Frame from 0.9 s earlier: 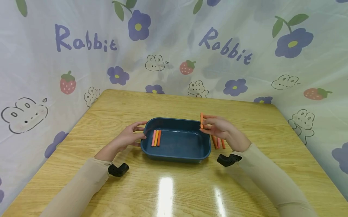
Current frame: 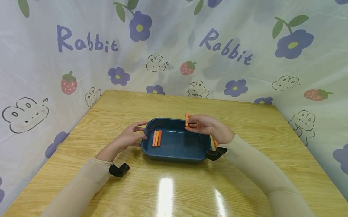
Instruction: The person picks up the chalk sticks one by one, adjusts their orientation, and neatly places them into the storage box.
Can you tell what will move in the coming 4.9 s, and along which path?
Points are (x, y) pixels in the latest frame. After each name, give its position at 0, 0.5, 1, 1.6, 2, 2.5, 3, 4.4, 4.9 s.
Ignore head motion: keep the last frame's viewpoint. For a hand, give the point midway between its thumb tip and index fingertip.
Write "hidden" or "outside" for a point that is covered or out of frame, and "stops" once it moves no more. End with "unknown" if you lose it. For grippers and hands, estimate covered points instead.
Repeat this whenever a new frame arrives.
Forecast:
orange chalk stick: (187, 119) (177, 121) (169, 125) (163, 132) (163, 135) stops
right hand: (182, 119) (171, 121) (162, 125) (157, 134) (157, 137) (156, 134) (158, 126) (205, 131) (213, 135)

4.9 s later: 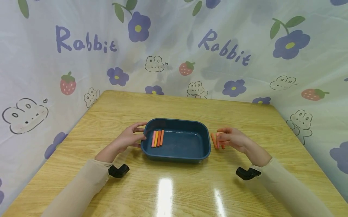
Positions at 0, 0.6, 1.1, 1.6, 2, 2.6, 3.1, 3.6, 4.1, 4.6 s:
red-orange chalk stick: (222, 142) (222, 142) (222, 141) (222, 140) (219, 136) (214, 128) (204, 123) (193, 120) (182, 120) (173, 126)
right hand: (212, 134) (219, 134) (216, 138) (215, 139) (215, 133) (209, 126) (200, 120) (189, 117) (177, 118) (166, 125)

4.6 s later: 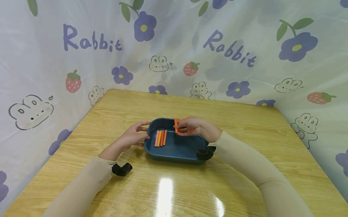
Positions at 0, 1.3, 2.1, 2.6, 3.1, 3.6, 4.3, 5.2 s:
red-orange chalk stick: (176, 126) (168, 138) stops
right hand: (169, 125) (163, 137) (165, 124) (177, 124) (194, 125) (208, 131) (217, 138) (215, 140)

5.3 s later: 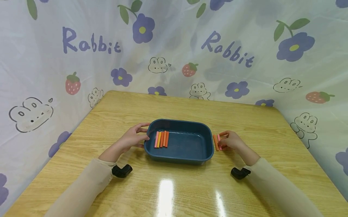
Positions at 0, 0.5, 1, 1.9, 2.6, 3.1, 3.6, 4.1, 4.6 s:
pink chalk stick: (220, 142) (220, 141) (219, 136) (207, 127) (189, 124) (181, 126) (173, 131) (171, 138) (169, 139)
right hand: (214, 140) (215, 137) (215, 134) (203, 124) (184, 122) (175, 125) (167, 132) (165, 138) (164, 139)

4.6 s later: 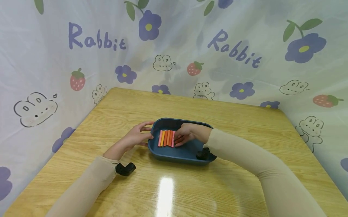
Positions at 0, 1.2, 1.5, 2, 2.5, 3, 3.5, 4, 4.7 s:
orange chalk stick: (220, 144) (220, 144) (220, 144) (220, 144) (220, 144) (220, 144) (220, 142) (220, 141) (219, 133)
right hand: (167, 138) (184, 127) (194, 129) (212, 131) (219, 136) (214, 140) (213, 141) (212, 141) (215, 130)

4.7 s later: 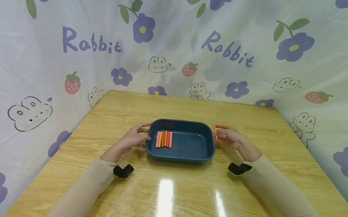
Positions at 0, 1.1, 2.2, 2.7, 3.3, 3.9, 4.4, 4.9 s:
orange chalk stick: (215, 132) (198, 123) (176, 129) (174, 132) (172, 139) stops
right hand: (211, 130) (194, 120) (170, 128) (168, 132) (167, 140) (166, 132) (176, 127) (195, 128)

